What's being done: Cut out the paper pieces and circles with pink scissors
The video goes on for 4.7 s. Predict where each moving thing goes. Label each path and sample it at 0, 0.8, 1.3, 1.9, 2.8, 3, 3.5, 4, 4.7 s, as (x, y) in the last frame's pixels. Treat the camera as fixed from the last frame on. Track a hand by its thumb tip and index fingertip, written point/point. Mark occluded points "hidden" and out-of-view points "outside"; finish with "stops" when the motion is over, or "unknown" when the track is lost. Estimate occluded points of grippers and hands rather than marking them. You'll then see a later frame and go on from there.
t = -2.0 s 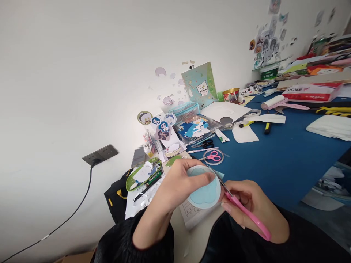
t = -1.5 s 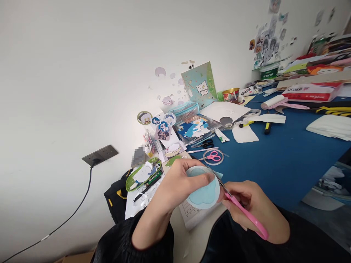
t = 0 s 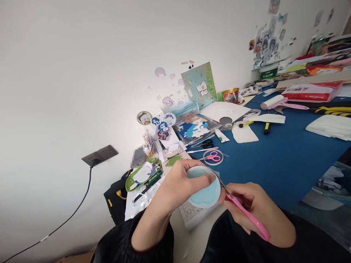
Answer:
large pink scissors: (235, 202) (237, 205) (236, 203) (236, 203) (235, 201) (237, 203) (235, 202) (236, 202) (223, 188)
light blue paper circle: (203, 187) (205, 190) (205, 190) (204, 189) (203, 186) (204, 188) (204, 189) (204, 190) (194, 179)
left hand: (214, 177)/(211, 182) (214, 178)/(211, 187) (215, 179)/(211, 188) (215, 178)/(211, 185) (214, 174)/(209, 183) (215, 177)/(212, 186) (214, 178)/(210, 186) (214, 180)/(210, 185) (202, 170)/(202, 173)
right hand: (223, 208)/(223, 211) (221, 210)/(232, 213) (223, 209)/(231, 213) (221, 207)/(228, 213) (220, 207)/(229, 210) (221, 209)/(232, 211) (222, 205)/(232, 211) (224, 206)/(232, 213) (215, 195)/(213, 198)

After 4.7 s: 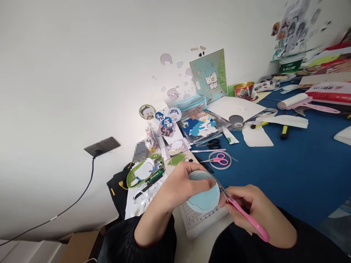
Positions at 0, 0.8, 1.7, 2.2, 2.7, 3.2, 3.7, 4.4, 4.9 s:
large pink scissors: (235, 204) (227, 175) (225, 175) (226, 176) (225, 176) (227, 179) (225, 177) (206, 209) (222, 196)
light blue paper circle: (203, 192) (204, 173) (206, 174) (206, 175) (206, 176) (205, 178) (203, 177) (174, 168) (182, 172)
left hand: (213, 184)/(212, 187) (211, 162)/(210, 166) (210, 161)/(208, 167) (210, 162)/(207, 168) (211, 162)/(208, 169) (210, 164)/(207, 170) (208, 164)/(207, 169) (179, 159)/(178, 158) (180, 162)/(181, 160)
right hand: (225, 211)/(223, 215) (221, 186)/(222, 186) (219, 191)/(225, 188) (218, 191)/(223, 189) (219, 190)/(220, 189) (221, 189)/(221, 193) (220, 186)/(222, 191) (213, 204)/(209, 203) (222, 196)/(222, 187)

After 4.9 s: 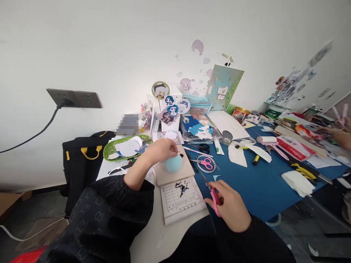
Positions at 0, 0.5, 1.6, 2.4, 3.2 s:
large pink scissors: (213, 194) (214, 193) (202, 191) stops
light blue paper circle: (173, 162) (176, 170) stops
left hand: (178, 154)/(177, 152) (180, 149)/(177, 150) (192, 161)/(191, 162) (177, 160)/(180, 164) (176, 161)/(182, 161)
right hand: (206, 193)/(207, 186) (207, 193)/(206, 188) (190, 162)/(192, 163) (187, 166)/(186, 170) (180, 163)/(181, 167)

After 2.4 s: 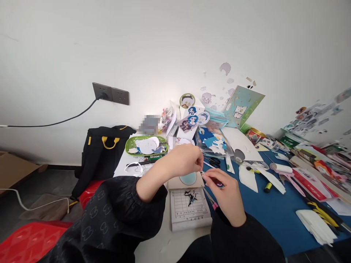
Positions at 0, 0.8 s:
right hand: (204, 175)/(203, 178) (198, 171)/(197, 174)

